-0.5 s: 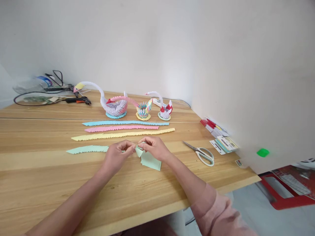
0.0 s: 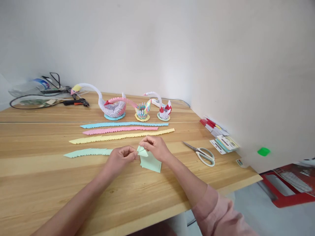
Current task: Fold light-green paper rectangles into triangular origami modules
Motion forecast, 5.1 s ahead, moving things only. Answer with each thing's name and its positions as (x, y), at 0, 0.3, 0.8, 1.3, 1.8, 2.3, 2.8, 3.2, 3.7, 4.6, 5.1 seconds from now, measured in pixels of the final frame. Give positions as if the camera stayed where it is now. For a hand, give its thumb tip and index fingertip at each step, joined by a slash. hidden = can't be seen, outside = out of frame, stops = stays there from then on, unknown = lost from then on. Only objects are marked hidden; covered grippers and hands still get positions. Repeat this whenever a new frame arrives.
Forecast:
light-green folded paper piece: (142, 151) (135, 143) (136, 142) (137, 143) stops
left hand: (138, 153)/(136, 158) (135, 146)/(134, 151) (134, 146)/(134, 151) (135, 147)/(133, 153) (139, 149)/(138, 153) (137, 148)/(137, 152) (137, 147)/(136, 151) (136, 147)/(136, 149) (135, 145)/(137, 148) (135, 146)/(136, 152) (135, 145)/(135, 151)
right hand: (141, 143)/(142, 147) (140, 144)/(142, 145) (139, 145)/(143, 147) (139, 143)/(141, 144) (139, 143)/(143, 146) (139, 144)/(144, 146) (140, 144)/(145, 146) (141, 144)/(145, 147) (141, 145)/(145, 146) (137, 146)/(139, 142) (155, 129)/(153, 135)

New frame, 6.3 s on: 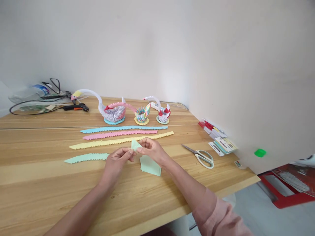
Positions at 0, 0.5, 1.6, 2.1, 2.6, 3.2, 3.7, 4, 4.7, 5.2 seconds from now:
light-green folded paper piece: (135, 145) (141, 150) (137, 152) (134, 150) (132, 151) (132, 152) (130, 153) (130, 155) (131, 152) (132, 150)
left hand: (134, 150)/(134, 154) (139, 154)/(138, 160) (135, 150)/(138, 158) (136, 151)/(135, 158) (134, 148)/(131, 156) (134, 149)/(132, 157) (132, 148)/(129, 157) (133, 150)/(130, 158) (134, 151)/(133, 156) (133, 150)/(134, 154)
right hand: (137, 150)/(138, 147) (139, 145)/(143, 152) (144, 148)/(139, 150) (141, 146)/(139, 149) (141, 144)/(138, 148) (137, 149)/(139, 151) (140, 147)/(139, 148) (139, 151)/(136, 151) (139, 153)/(136, 153) (138, 149)/(137, 151)

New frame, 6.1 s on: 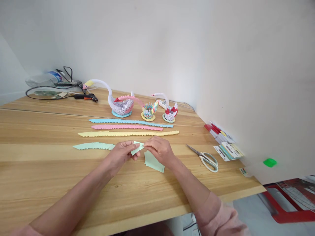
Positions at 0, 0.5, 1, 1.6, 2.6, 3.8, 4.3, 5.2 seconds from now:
light-green folded paper piece: (138, 147) (138, 145) (140, 147) (138, 148) (141, 147) (146, 143) stops
left hand: (141, 144)/(139, 151) (141, 143)/(140, 149) (143, 145)/(140, 152) (142, 145)/(139, 154) (143, 148)/(140, 155) (143, 147)/(141, 155) (144, 150)/(142, 156) (142, 147)/(140, 155)
right hand: (146, 147)/(143, 147) (146, 144)/(145, 145) (146, 145)/(146, 147) (146, 147)/(143, 147) (146, 146)/(146, 149) (146, 144)/(147, 148) (147, 143)/(150, 149) (146, 143)/(150, 151)

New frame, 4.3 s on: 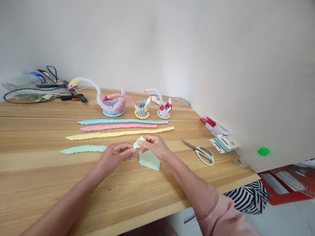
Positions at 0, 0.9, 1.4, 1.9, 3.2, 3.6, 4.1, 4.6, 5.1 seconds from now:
left hand: (137, 149)/(136, 156) (134, 147)/(133, 155) (135, 145)/(134, 154) (136, 144)/(135, 149) (137, 148)/(134, 152) (136, 147)/(130, 153) (135, 146)/(135, 148) (135, 147)/(134, 151) (135, 144)/(132, 150)

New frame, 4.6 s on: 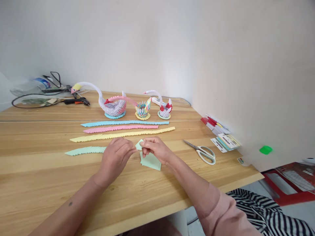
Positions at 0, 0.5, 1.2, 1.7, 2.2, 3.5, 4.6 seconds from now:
light-green folded paper piece: (139, 145) (138, 143) (141, 143) (140, 141) (138, 139) (140, 145) (138, 143)
right hand: (140, 144)/(145, 151) (140, 143)/(143, 152) (139, 145)/(143, 151) (141, 141)/(144, 149) (142, 141)/(141, 143) (142, 139)/(143, 148) (140, 142)/(142, 147)

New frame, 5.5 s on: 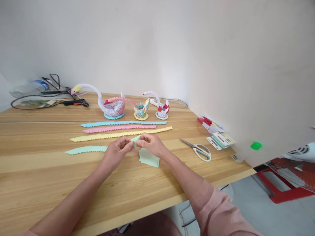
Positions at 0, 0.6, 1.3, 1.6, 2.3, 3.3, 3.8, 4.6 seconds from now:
left hand: (134, 142)/(133, 145) (134, 141)/(132, 142) (138, 145)/(135, 137) (138, 143)/(136, 135) (136, 143)/(134, 138) (134, 144)/(134, 137) (131, 146)/(137, 136) (134, 143)/(133, 135)
right hand: (136, 141)/(138, 144) (138, 141)/(135, 137) (140, 140)/(136, 138) (140, 141)/(135, 137) (136, 142)/(134, 137) (138, 141)/(136, 138) (138, 143)/(135, 134) (134, 142)/(135, 141)

